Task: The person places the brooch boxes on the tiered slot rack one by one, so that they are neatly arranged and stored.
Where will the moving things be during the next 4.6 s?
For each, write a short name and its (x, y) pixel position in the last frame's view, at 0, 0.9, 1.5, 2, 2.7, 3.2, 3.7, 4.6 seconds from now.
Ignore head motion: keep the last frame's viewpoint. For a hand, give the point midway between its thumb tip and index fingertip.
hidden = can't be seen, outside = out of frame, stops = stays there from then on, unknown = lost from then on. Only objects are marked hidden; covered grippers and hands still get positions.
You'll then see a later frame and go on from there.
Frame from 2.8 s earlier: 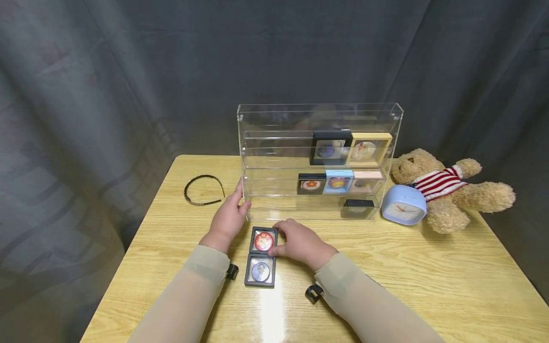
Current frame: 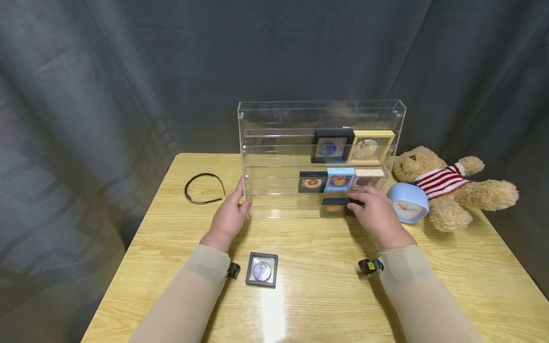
black brooch box with blue portrait badge: (262, 270) (262, 270) (262, 270) (262, 270) (264, 271) (266, 264) (281, 242) (312, 194)
right hand: (354, 201) (312, 214) (275, 258) (271, 273) (272, 276) (273, 268) (288, 238) (323, 191)

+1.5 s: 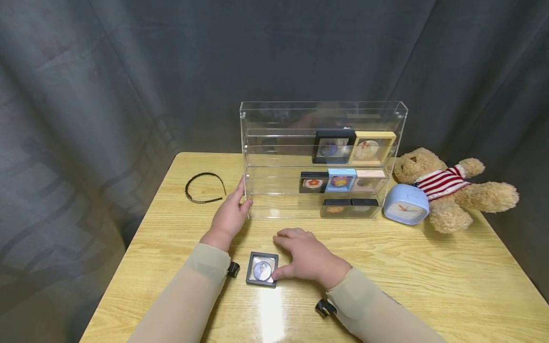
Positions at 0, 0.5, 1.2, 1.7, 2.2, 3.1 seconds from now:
black brooch box with blue portrait badge: (262, 269) (262, 270) (264, 271) (267, 264) (282, 242) (313, 194)
right hand: (275, 258) (271, 273) (272, 275) (273, 267) (288, 238) (324, 191)

